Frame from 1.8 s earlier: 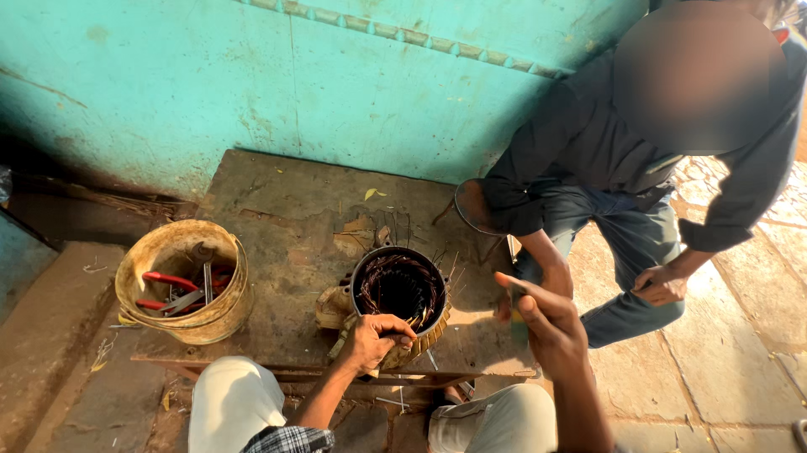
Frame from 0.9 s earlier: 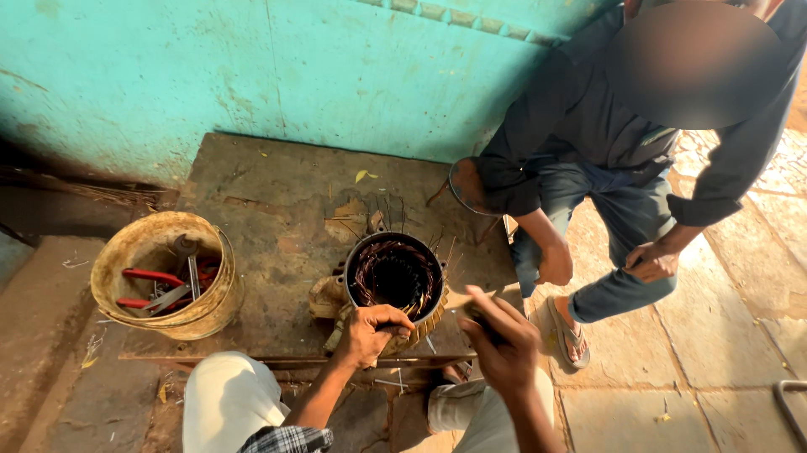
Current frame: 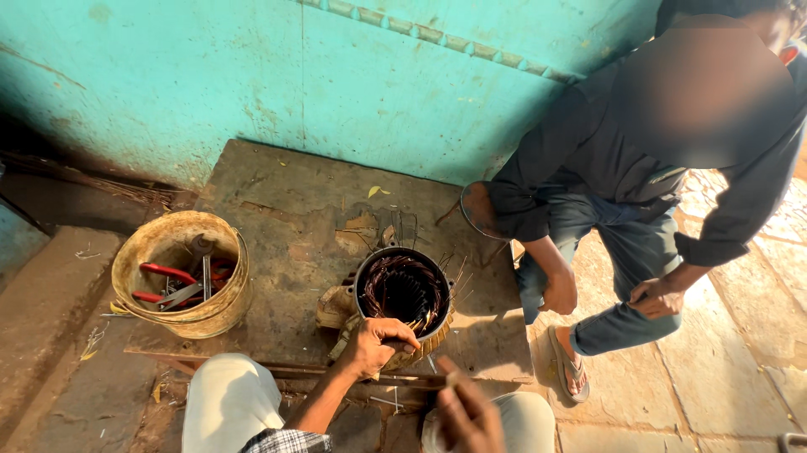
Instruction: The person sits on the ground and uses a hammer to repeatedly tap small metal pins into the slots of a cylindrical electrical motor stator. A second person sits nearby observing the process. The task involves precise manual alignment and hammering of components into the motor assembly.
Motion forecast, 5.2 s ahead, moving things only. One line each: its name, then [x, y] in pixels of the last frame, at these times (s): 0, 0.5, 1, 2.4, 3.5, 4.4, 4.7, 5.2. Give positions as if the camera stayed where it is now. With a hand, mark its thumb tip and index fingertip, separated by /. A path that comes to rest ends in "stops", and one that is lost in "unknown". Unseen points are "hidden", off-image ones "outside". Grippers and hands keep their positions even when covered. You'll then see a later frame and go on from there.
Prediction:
green-handled utility knife: [456, 403] [399, 400] [490, 420] [450, 324] [507, 349] [510, 356] [447, 314] [460, 329]
left hand: [405, 348]/[416, 345] [407, 342]/[414, 338] [413, 348]/[416, 344] [407, 345]/[409, 346] [402, 343]/[411, 338] [390, 351]/[410, 349] [386, 349]/[406, 342] [398, 353]/[409, 349]
right hand: [444, 393]/[441, 369] [409, 363]/[422, 331] [506, 386]/[513, 349] [416, 378]/[396, 342] [481, 346]/[488, 315] [472, 375]/[449, 359] [417, 367]/[390, 345] [443, 398]/[408, 394]

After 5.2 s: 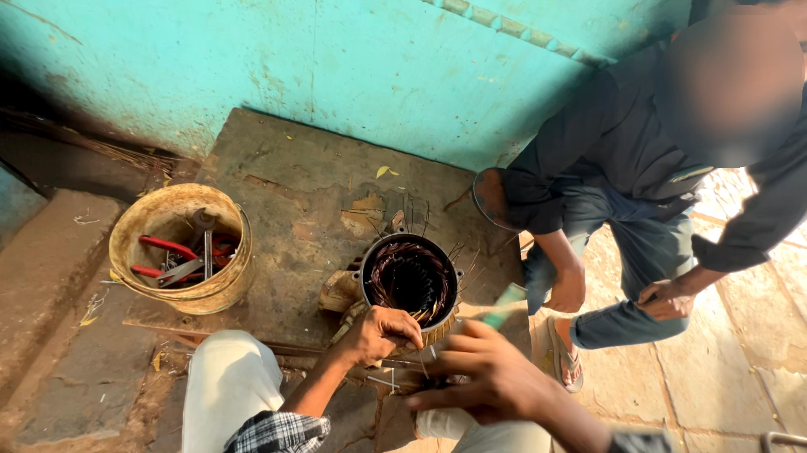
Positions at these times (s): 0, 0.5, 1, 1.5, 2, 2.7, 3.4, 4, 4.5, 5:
green-handled utility knife: [477, 330] [459, 326] [475, 371] [463, 376] [479, 378] [495, 325] [431, 377] [478, 380] [436, 374] [492, 370]
left hand: [407, 346]/[418, 343] [401, 353]/[413, 340] [396, 339]/[416, 330] [421, 344]/[435, 338] [421, 323]/[426, 321] [422, 334]/[427, 331] [417, 329]/[425, 325] stops
right hand: [455, 399]/[420, 394] [420, 371]/[397, 354] [459, 366]/[478, 334] [457, 360]/[482, 346] [451, 387]/[444, 363] [467, 337]/[452, 317] [441, 340]/[462, 318] [488, 333]/[515, 309] [426, 332]/[458, 304] [486, 320]/[506, 287]

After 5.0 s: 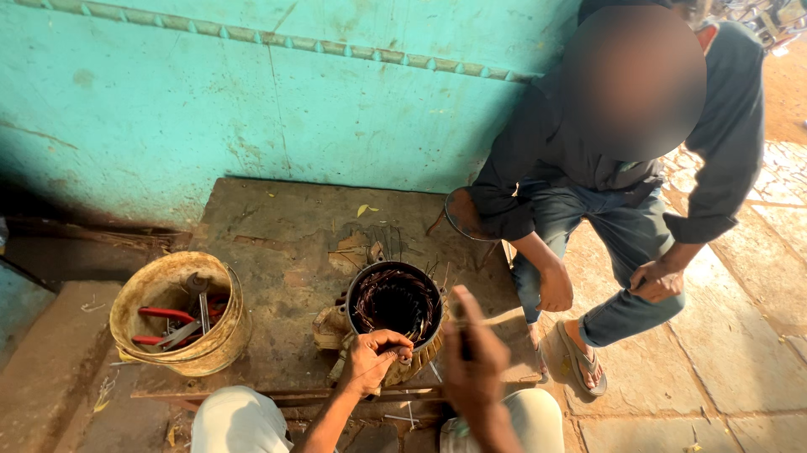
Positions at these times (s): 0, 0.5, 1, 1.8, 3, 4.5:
green-handled utility knife: [463, 371] [449, 376] [453, 348] [450, 355] [437, 351] [445, 390]
right hand: [451, 325]/[463, 291] [426, 375]/[421, 348] [426, 372]/[409, 338] [426, 381]/[401, 343] [421, 340]/[428, 311] [425, 349]/[427, 319]

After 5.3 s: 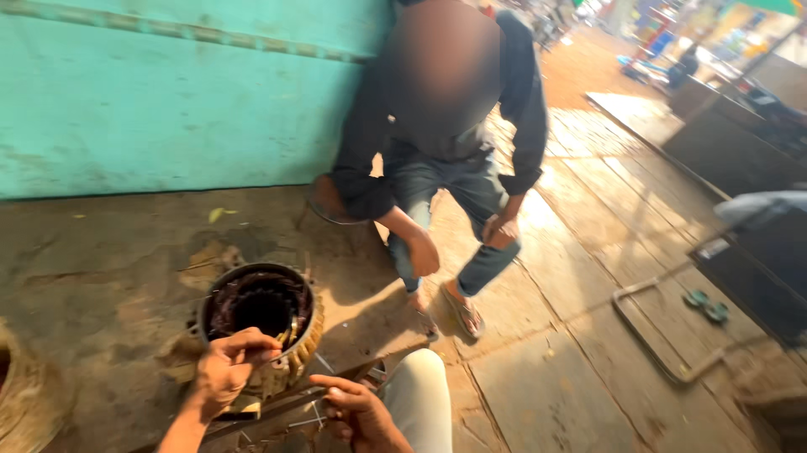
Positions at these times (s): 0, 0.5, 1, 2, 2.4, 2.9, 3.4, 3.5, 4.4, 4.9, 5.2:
green-handled utility knife: hidden hidden hidden hidden hidden [334, 430] [319, 400] [318, 386] [355, 334] [331, 347] [369, 307]
left hand: [257, 370]/[281, 352] [253, 353]/[262, 349] [240, 361]/[252, 352] [271, 367]/[282, 358] [258, 355]/[266, 351] [276, 354]/[282, 351] [288, 363]/[289, 353] [284, 367]/[287, 357] [288, 363]/[292, 351] [284, 366]/[287, 358] [290, 355]/[291, 345]
right hand: [336, 394]/[318, 383] [311, 409]/[296, 404] [313, 403]/[302, 399] [323, 395]/[314, 393] [334, 392]/[324, 389] [329, 401]/[317, 396] [299, 396]/[305, 354] [292, 389]/[299, 348] [326, 336]/[316, 314] [287, 361]/[279, 337] [336, 314]/[335, 287]

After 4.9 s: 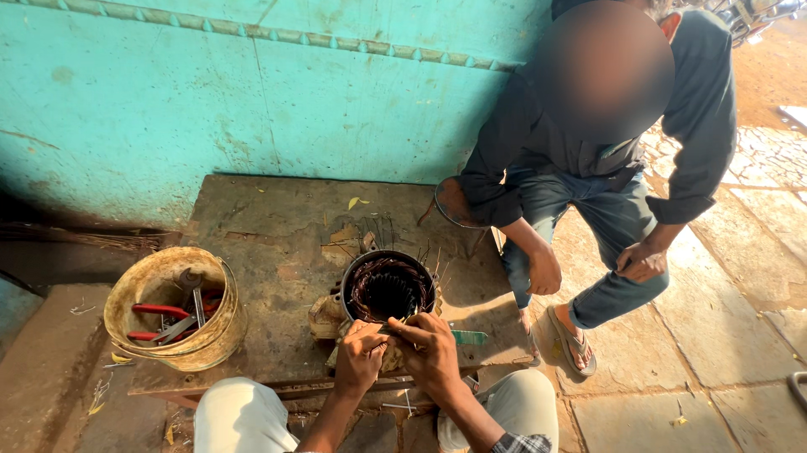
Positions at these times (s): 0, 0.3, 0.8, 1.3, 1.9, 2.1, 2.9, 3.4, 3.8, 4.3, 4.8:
green-handled utility knife: [435, 336] [484, 307] [439, 348] [432, 321] [427, 309] [437, 281] [402, 357] [445, 351] [433, 339] [432, 310] [465, 353]
left hand: [386, 341]/[390, 335] [393, 333]/[396, 324] [391, 335]/[396, 329] [388, 339]/[395, 335] [381, 338]/[390, 334] [383, 338]/[395, 332] [384, 340]/[389, 338] [387, 339]/[396, 332] [377, 340]/[390, 334] [384, 336]/[385, 338] [372, 336]/[375, 321]
right hand: [394, 337]/[392, 314] [451, 306]/[455, 281] [411, 357]/[404, 336] [414, 357]/[389, 332] [407, 348]/[386, 337] [423, 312]/[403, 290] [391, 331]/[407, 304] [415, 346]/[411, 330] [403, 365]/[387, 323] [401, 331]/[382, 310] [448, 334]/[442, 318]

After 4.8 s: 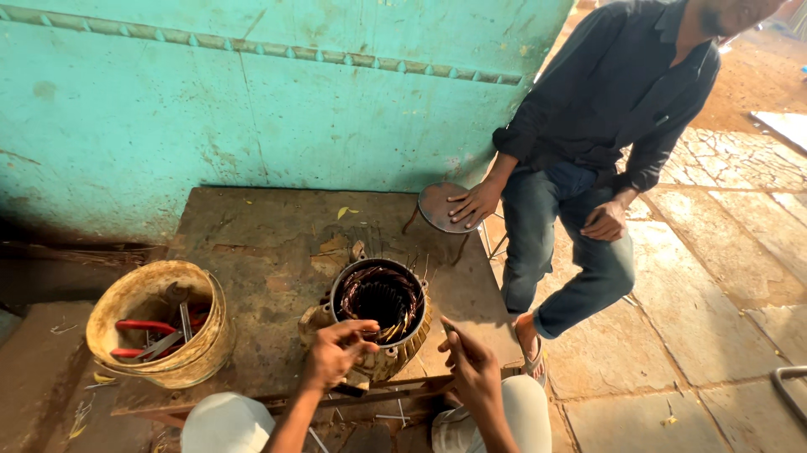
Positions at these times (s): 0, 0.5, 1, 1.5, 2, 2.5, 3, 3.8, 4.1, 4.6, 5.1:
green-handled utility knife: [464, 356] [428, 376] [428, 371] [456, 300] [434, 292] [437, 305] [408, 300] [377, 400] [393, 399] [408, 411] [471, 377]
left hand: [372, 340]/[374, 325] [391, 344]/[389, 336] [388, 346]/[392, 339] [387, 350]/[393, 344] [390, 351]/[394, 344] [384, 352]/[389, 345] [378, 353]/[382, 345] [382, 352]/[384, 339] [389, 347]/[389, 343] stops
right hand: [447, 337]/[441, 321] [413, 354]/[424, 333] [393, 340]/[403, 317] [413, 324]/[397, 303] [405, 343]/[381, 326] [397, 345]/[378, 331] [390, 351]/[381, 351] [376, 358]/[391, 332] [400, 351]/[405, 328] [393, 371]/[395, 337] [448, 345]/[432, 312]

